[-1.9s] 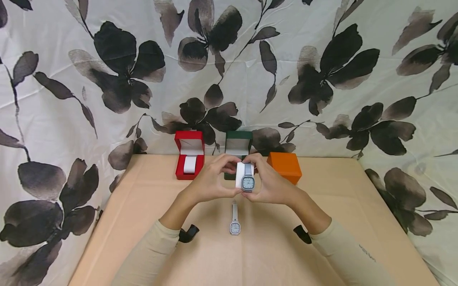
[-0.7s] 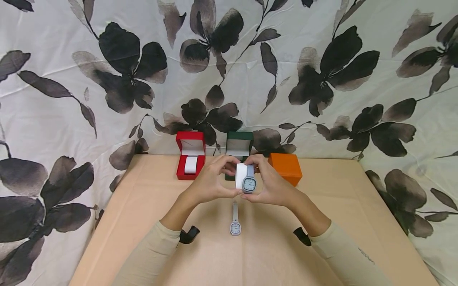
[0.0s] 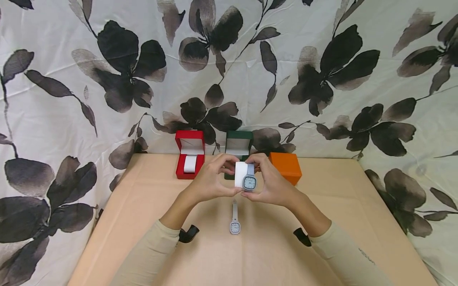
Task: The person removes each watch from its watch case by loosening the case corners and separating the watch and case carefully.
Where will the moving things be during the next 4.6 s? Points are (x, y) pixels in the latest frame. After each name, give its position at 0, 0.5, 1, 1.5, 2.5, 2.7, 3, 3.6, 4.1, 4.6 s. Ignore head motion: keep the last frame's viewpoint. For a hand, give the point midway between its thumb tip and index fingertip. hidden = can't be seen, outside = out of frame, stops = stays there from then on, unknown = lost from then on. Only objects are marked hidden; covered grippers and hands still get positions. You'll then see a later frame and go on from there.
blue-gray wristwatch: (250, 180) (250, 182) (250, 178) (250, 179) (250, 179) (250, 180) (253, 179) (256, 178) (258, 182) (260, 193)
white watch cushion: (242, 175) (242, 176) (242, 174) (242, 173) (240, 174) (240, 174) (239, 174) (234, 169) stops
left hand: (245, 176) (245, 177) (244, 175) (244, 174) (242, 174) (242, 174) (241, 175) (235, 170) stops
right hand: (250, 179) (250, 180) (250, 177) (251, 177) (251, 177) (251, 178) (253, 177) (256, 175) (258, 180) (260, 191)

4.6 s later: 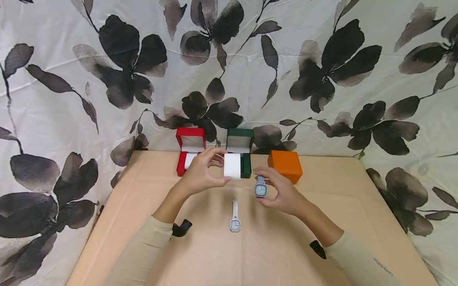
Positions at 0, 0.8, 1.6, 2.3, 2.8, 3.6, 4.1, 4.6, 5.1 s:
blue-gray wristwatch: (260, 188) (257, 202) (252, 215) (251, 216) (252, 223) (255, 225) stops
left hand: (233, 166) (232, 162) (232, 166) (232, 165) (232, 164) (231, 165) (233, 164) (233, 160) (238, 156)
right hand: (260, 187) (257, 202) (253, 215) (252, 217) (255, 223) (258, 226) (260, 220) (266, 206) (270, 199)

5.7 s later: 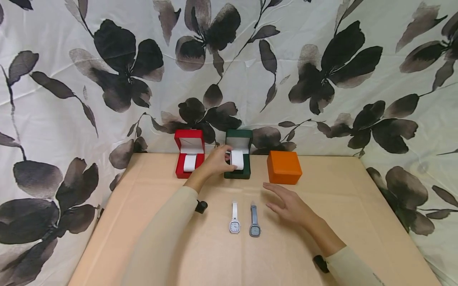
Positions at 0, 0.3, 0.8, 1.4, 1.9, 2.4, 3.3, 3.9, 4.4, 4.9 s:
left hand: (241, 159) (241, 160) (241, 161) (241, 163) (242, 164) (249, 163) (272, 174) (280, 178) stops
right hand: (270, 196) (267, 193) (260, 185) (259, 183) (262, 185) (273, 183) (294, 175) (296, 171) stops

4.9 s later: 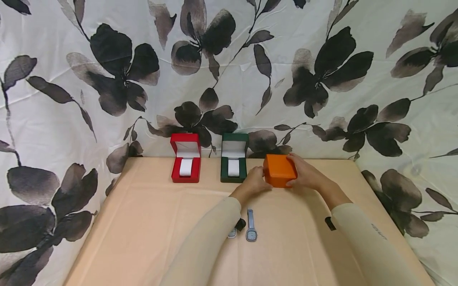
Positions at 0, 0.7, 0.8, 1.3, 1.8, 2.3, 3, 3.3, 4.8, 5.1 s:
right hand: (292, 170) (294, 171) (294, 171) (293, 169) (293, 167) (292, 165) (292, 158) (293, 156) (296, 140) (297, 141)

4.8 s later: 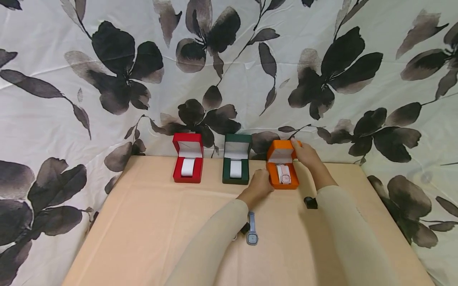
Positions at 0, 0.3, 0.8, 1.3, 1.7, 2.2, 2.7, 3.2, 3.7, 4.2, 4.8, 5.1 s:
left hand: (278, 185) (279, 185) (278, 184) (278, 186) (277, 181) (281, 174) (284, 174) stops
right hand: (300, 142) (301, 143) (300, 146) (301, 146) (308, 146) (317, 155) (303, 170) (298, 176) stops

